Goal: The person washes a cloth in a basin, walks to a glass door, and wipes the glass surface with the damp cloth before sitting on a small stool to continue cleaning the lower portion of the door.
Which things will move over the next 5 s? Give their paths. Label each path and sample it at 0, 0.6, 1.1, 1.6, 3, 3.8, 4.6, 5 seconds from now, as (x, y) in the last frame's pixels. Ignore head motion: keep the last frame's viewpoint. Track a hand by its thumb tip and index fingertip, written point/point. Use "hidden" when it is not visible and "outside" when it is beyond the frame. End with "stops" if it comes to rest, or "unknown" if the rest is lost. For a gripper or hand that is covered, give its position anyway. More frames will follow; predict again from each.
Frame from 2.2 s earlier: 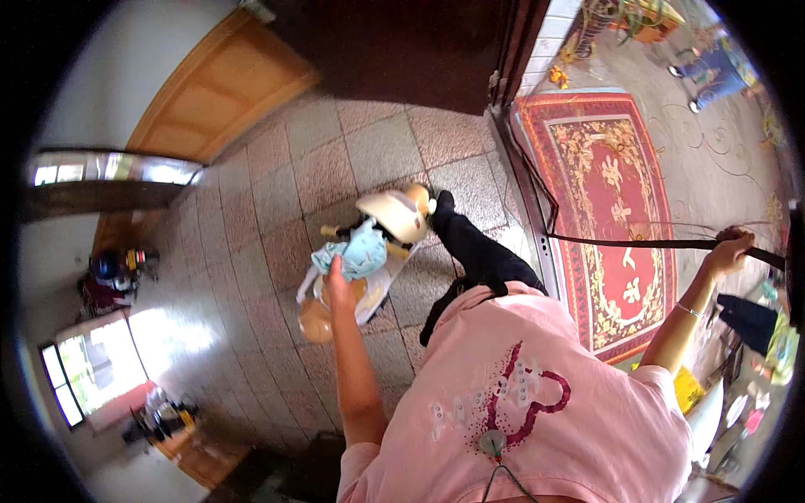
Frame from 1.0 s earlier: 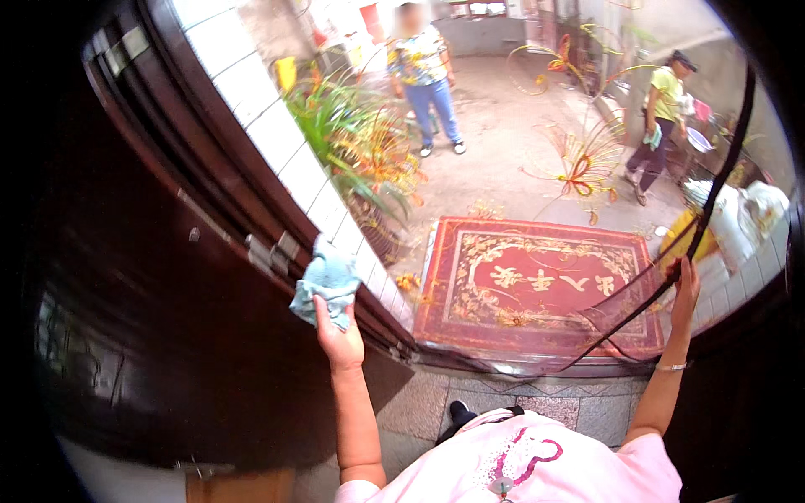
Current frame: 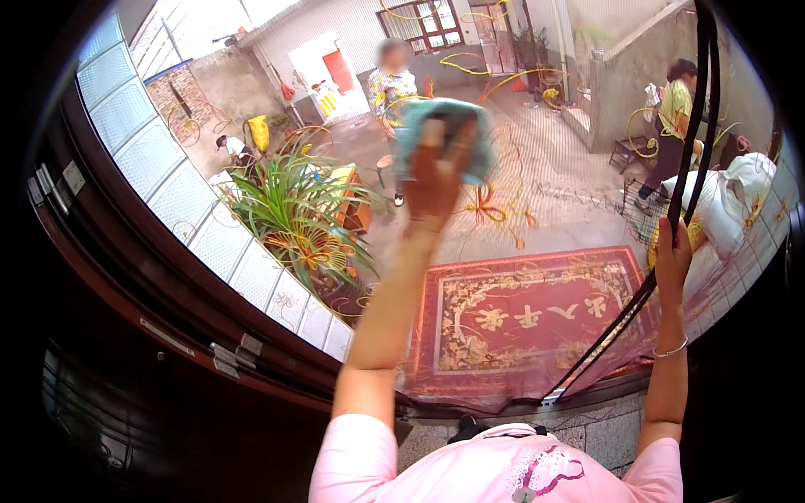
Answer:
light blue cloth: (443, 132) (441, 0) (100, 88) hidden hidden (91, 116) (684, 212) (286, 205)
butterfly mesh door curtain with black trim: (516, 201) (483, 145) (443, 88) (512, 81) (514, 32) (494, 92) (549, 188) (536, 203)
left hand: (448, 153)/(464, 129) (420, 61)/(448, 43) (134, 62)/(111, 69) unknown
right hand: (664, 218)/(660, 231) (672, 238)/(666, 246) (680, 240)/(675, 243) (675, 243)/(677, 238) (671, 267)/(678, 262) (684, 263)/(679, 265) (675, 253)/(669, 258) (676, 244)/(668, 253)

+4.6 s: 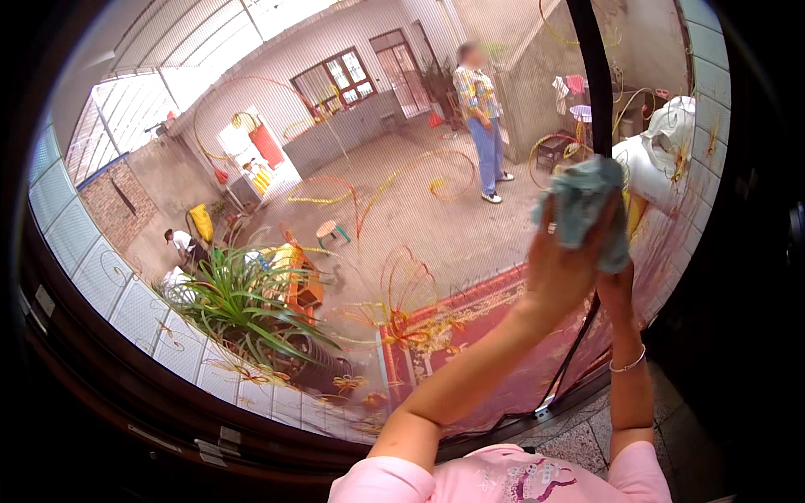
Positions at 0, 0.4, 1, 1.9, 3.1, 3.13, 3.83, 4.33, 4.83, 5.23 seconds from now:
light blue cloth: (585, 204) (227, 303) (350, 306) (264, 392) (258, 412) (264, 403) (139, 348) (287, 148) (508, 341) (618, 350)
butterfly mesh door curtain with black trim: (453, 226) (447, 243) (445, 263) (492, 249) (429, 321) (429, 316) (374, 283) (420, 207) (527, 224) (553, 243)
left hand: (583, 239)/(608, 190) (256, 308)/(225, 290) (401, 313)/(379, 299) (273, 381)/(255, 385) (279, 393)/(255, 390) (274, 397)/(250, 395) (165, 339)/(139, 324) (318, 169)/(318, 134) (505, 332)/(507, 324) (596, 318)/(596, 306)
right hand: (599, 242)/(595, 248) (596, 233)/(592, 244) (608, 229)/(604, 241) (598, 224)/(592, 241) (610, 258)/(611, 278) (610, 256)/(613, 277) (595, 245)/(597, 270) (577, 273)/(578, 293) (563, 291)/(575, 277) (629, 346)/(622, 336)

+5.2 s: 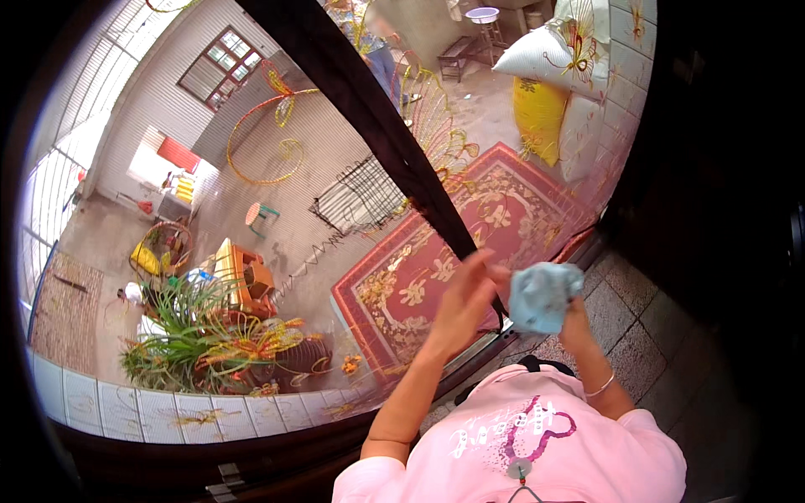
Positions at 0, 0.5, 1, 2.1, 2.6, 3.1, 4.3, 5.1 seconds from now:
light blue cloth: (543, 296) (563, 220) (431, 119) outside outside (600, 11) outside hidden
butterfly mesh door curtain with black trim: (415, 201) (390, 148) (387, 118) (458, 32) (453, 34) (474, 69) (413, 38) (314, 0)
left hand: (491, 281)/(493, 260) (450, 189)/(413, 168) (450, 201)/(460, 190) (415, 210)/(415, 214) (406, 204)/(408, 202) (428, 223)/(428, 219) (359, 202)/(376, 212) (400, 193)/(406, 215)
right hand: (555, 292)/(547, 275) (587, 208)/(570, 198) (447, 126)/(412, 129) outside outside (602, 22)/(604, 5) outside unknown

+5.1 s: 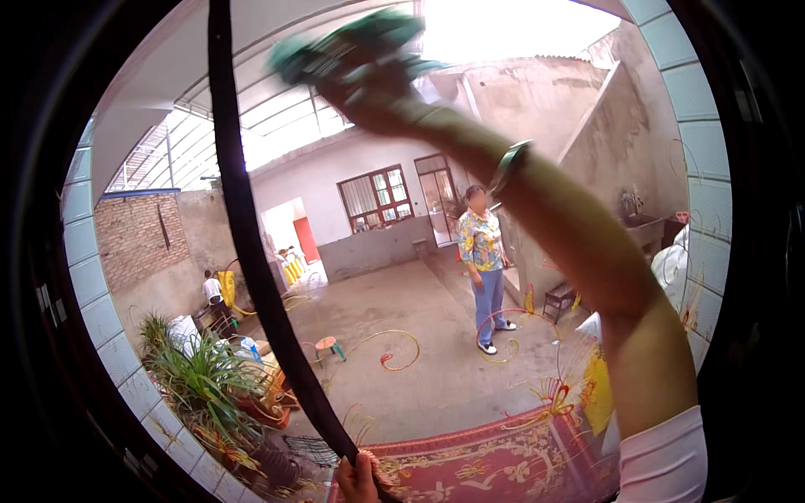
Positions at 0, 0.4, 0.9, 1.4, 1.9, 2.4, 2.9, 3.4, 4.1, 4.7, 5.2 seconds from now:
light blue cloth: (346, 48) outside outside outside (627, 26) (378, 25) (638, 177) (713, 291) (643, 245) (520, 382) (385, 468)
butterfly mesh door curtain with black trim: (377, 277) (370, 254) (329, 224) (363, 252) (386, 255) (472, 250) (506, 258) (525, 354) (509, 397) (450, 437) (417, 465)
left hand: (360, 451)/(365, 462) (360, 457)/(368, 465) (378, 473)/(375, 474) (351, 477)/(361, 482) (361, 467)/(371, 479) (340, 470)/(357, 481) (330, 474)/(349, 475) (342, 482)/(357, 494) (343, 475)/(355, 484) (427, 488)/(431, 493) outside
right hand: (323, 80)/(315, 70) (519, 7)/outside (560, 4)/outside outside (621, 47)/(627, 54) (400, 36)/(384, 39) (674, 70)/(673, 72) (700, 308)/(700, 298) (626, 291)/(625, 274) (586, 244)/(576, 233) (408, 481)/(387, 486)

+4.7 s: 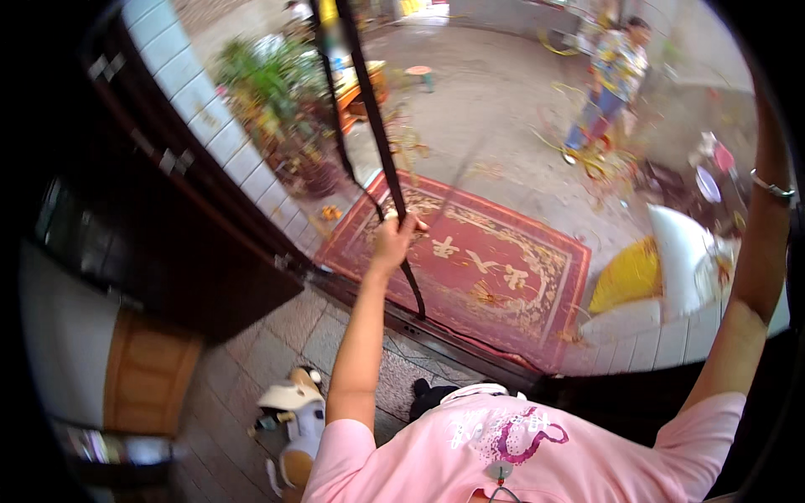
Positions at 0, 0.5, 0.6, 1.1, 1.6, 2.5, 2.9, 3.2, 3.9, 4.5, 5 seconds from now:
light blue cloth: (560, 148) (383, 166) (398, 210) (393, 165) (388, 121) outside (349, 46) hidden (386, 75) (342, 245) (291, 262)
butterfly mesh door curtain with black trim: (465, 176) (425, 189) (419, 178) (428, 193) (423, 191) (438, 119) (450, 37) (428, 11) (375, 109) (359, 156) (359, 156)
left hand: (414, 215)/(416, 223) (388, 252)/(386, 252) (388, 251)/(386, 248) (404, 254)/(392, 240) (398, 243)/(392, 236) (393, 250)/(391, 246) (393, 264)/(388, 258) (391, 255)/(385, 254) (395, 264)/(392, 254) (342, 267)/(349, 260) (292, 266)/(305, 262)
right hand: (705, 111)/(702, 91) (397, 191)/(375, 187) (419, 225)/(398, 224) outside (415, 151)/(387, 147) unknown

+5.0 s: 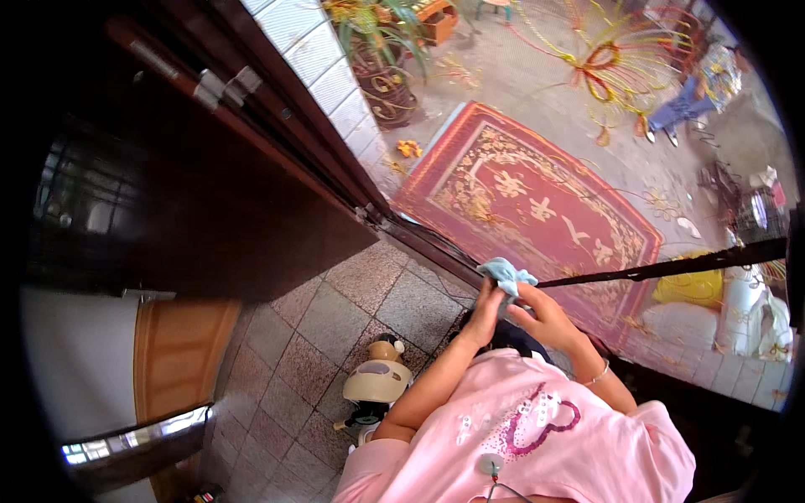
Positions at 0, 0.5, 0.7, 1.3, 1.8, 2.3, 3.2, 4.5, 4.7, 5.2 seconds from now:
light blue cloth: (506, 275) (513, 273) (502, 284) (439, 290) (452, 297) (468, 304) (547, 318) (635, 223) (458, 126) (528, 167)
butterfly mesh door curtain with black trim: (566, 176) (629, 195) (622, 197) (642, 201) (641, 182) (639, 177) (613, 229) (642, 197) (614, 194) (596, 195)
left hand: (501, 278)/(507, 266) (491, 251)/(519, 249) (483, 257)/(512, 261) (431, 269)/(453, 273) (442, 279)/(464, 281) (454, 286)/(472, 287) (541, 302)/(545, 294) (622, 240)/(630, 235) (466, 132)/(456, 135) (536, 173)/(510, 157)
right hand: (518, 303)/(511, 287) (602, 273)/(594, 276) (603, 278)/(596, 278) (627, 278)/(636, 270) (617, 264)/(642, 254) (624, 262)/(633, 259) (630, 261)/(633, 260) (626, 268)/(633, 260) (621, 271)/(625, 275) (628, 281)/(627, 286)

